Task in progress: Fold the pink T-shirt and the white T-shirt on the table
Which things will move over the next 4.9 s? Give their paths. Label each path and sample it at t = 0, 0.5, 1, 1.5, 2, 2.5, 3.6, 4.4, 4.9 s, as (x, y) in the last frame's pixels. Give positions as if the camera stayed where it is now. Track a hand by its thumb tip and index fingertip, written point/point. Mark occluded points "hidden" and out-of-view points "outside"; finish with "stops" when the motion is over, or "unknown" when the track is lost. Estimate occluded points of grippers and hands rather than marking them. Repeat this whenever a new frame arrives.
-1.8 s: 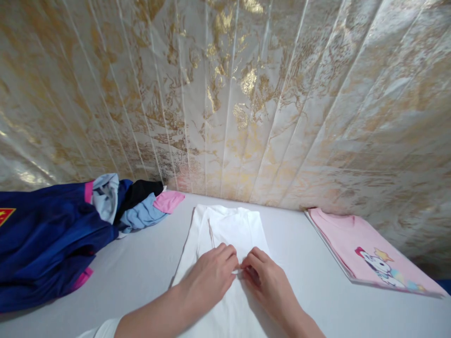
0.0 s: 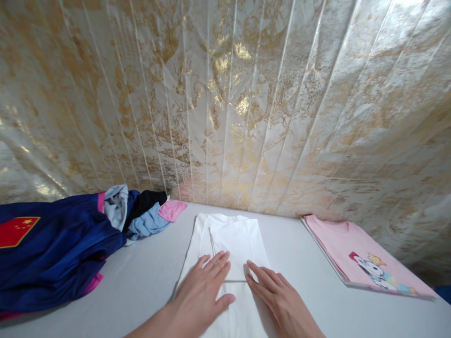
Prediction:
left hand: (231, 296)/(233, 268) (222, 247)/(229, 232) (212, 227)/(213, 227) (210, 224)/(211, 228) (219, 256)/(225, 237) (216, 264)/(226, 244) (223, 246)/(212, 221) (210, 262)/(215, 232) outside/(199, 337)
right hand: (268, 299)/(244, 278) (264, 302)/(242, 278) (259, 282)/(240, 269) (227, 243)/(232, 225) (228, 243)/(232, 225) (229, 266)/(229, 241) (237, 237)/(246, 222) (243, 254)/(240, 236) unknown

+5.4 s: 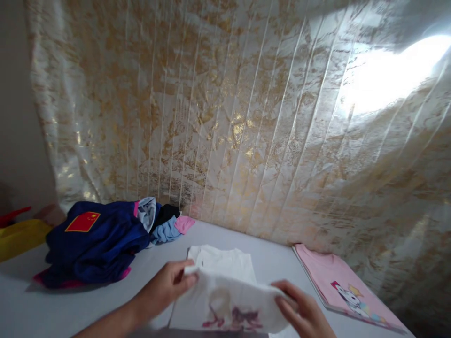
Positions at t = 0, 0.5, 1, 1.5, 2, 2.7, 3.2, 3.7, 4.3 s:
white T-shirt with cartoon print: (227, 293) (222, 280) (219, 286) (217, 278) (217, 276) (218, 275) stops
left hand: (197, 273)/(196, 276) (192, 271)/(201, 248) (185, 272)/(191, 256) (178, 268)/(188, 258) (180, 267)/(187, 257) (213, 291)/(222, 271) (225, 292)/(234, 266) (226, 296)/(224, 258) (215, 271)/(214, 248)
right hand: (267, 278)/(261, 278) (247, 266)/(248, 249) (247, 277)/(248, 258) (247, 264)/(241, 253) (251, 277)/(248, 272) (254, 275)/(252, 270) (249, 252)/(251, 262) (250, 250)/(251, 260) (258, 260)/(255, 259)

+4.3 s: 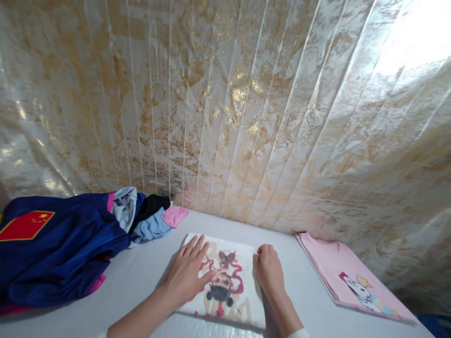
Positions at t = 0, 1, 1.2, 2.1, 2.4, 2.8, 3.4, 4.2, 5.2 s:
left hand: (212, 271)/(210, 244) (203, 259)/(204, 260) (227, 246)/(233, 240) (190, 243)/(196, 235) (196, 238)/(200, 234) (178, 267)/(179, 270) (189, 267)/(184, 276) (184, 273)/(182, 278) (185, 268)/(179, 290)
right hand: (261, 256)/(257, 253) (217, 277)/(226, 254) (226, 262)/(217, 243) (258, 280)/(251, 256) (219, 245)/(214, 237) (204, 240)/(207, 241) (203, 235)/(209, 243) (207, 242)/(199, 240) (194, 240)/(195, 245)

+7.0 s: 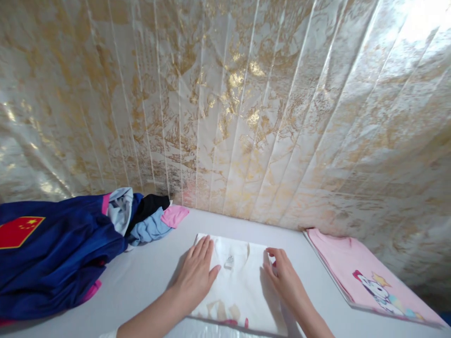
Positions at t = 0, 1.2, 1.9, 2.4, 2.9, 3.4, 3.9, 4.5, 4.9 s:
left hand: (216, 266)/(213, 244) (227, 252)/(232, 241) (273, 251)/(271, 256) (272, 251)/(270, 255) (266, 254)/(268, 252) (265, 250)/(265, 252) (236, 234)/(240, 239) (220, 239)/(224, 239) (190, 240)/(194, 239)
right hand: (269, 264)/(266, 255) (283, 255)/(278, 253) (276, 280)/(274, 285) (277, 281)/(275, 300) (278, 292)/(278, 296) (282, 302)/(273, 293) (263, 299)/(260, 270) (242, 282)/(245, 257) (232, 261)/(228, 243)

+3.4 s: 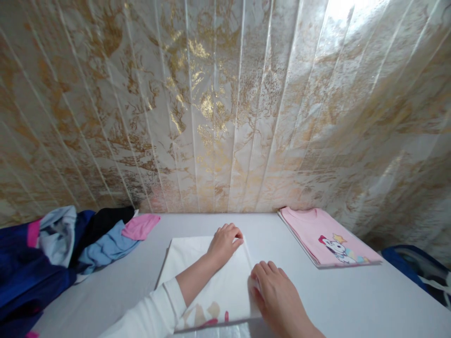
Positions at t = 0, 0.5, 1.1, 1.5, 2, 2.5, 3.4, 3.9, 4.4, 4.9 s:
left hand: (241, 239)/(241, 241) (209, 231)/(214, 234) (193, 240)/(198, 239) (158, 250)/(164, 248) (162, 256)/(169, 251) (171, 259)/(166, 272) (159, 283)/(152, 298) (159, 282)/(145, 309) (159, 294)/(151, 305) (183, 293)/(184, 260)
right hand: (259, 284)/(250, 278) (243, 286)/(238, 260) (220, 277)/(222, 252) (207, 260)/(202, 242) (174, 244)/(175, 247) (173, 240)/(179, 249) (176, 246)/(174, 245) (175, 246)/(175, 246) (179, 243)/(178, 244) (197, 234)/(193, 230)

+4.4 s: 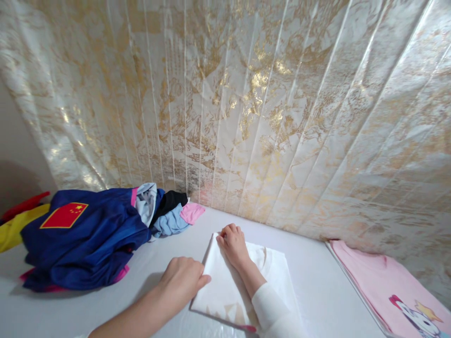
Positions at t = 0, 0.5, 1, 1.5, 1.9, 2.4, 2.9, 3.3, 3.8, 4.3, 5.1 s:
white T-shirt with cartoon print: (244, 280) (246, 276) (246, 276) (246, 276) (246, 276) (246, 276) (246, 276) (244, 279) (246, 276) (252, 279) (253, 277)
left hand: (205, 275)/(198, 281) (224, 284)/(225, 254) (240, 269)/(234, 243) (237, 274)/(235, 250) (228, 279)/(228, 253) (231, 294)/(237, 266) (247, 272)/(256, 253) (286, 254)/(280, 249) (260, 228)/(256, 223) (225, 306)/(236, 302) (223, 308)/(221, 316)
right hand: (220, 237)/(219, 237) (239, 234)/(235, 229) (253, 275)/(264, 254) (247, 275)/(261, 256) (266, 284)/(274, 265) (290, 289)/(290, 270) (292, 274)/(287, 263) (290, 277)/(285, 263) (306, 275)/(307, 274) outside/(266, 334) outside

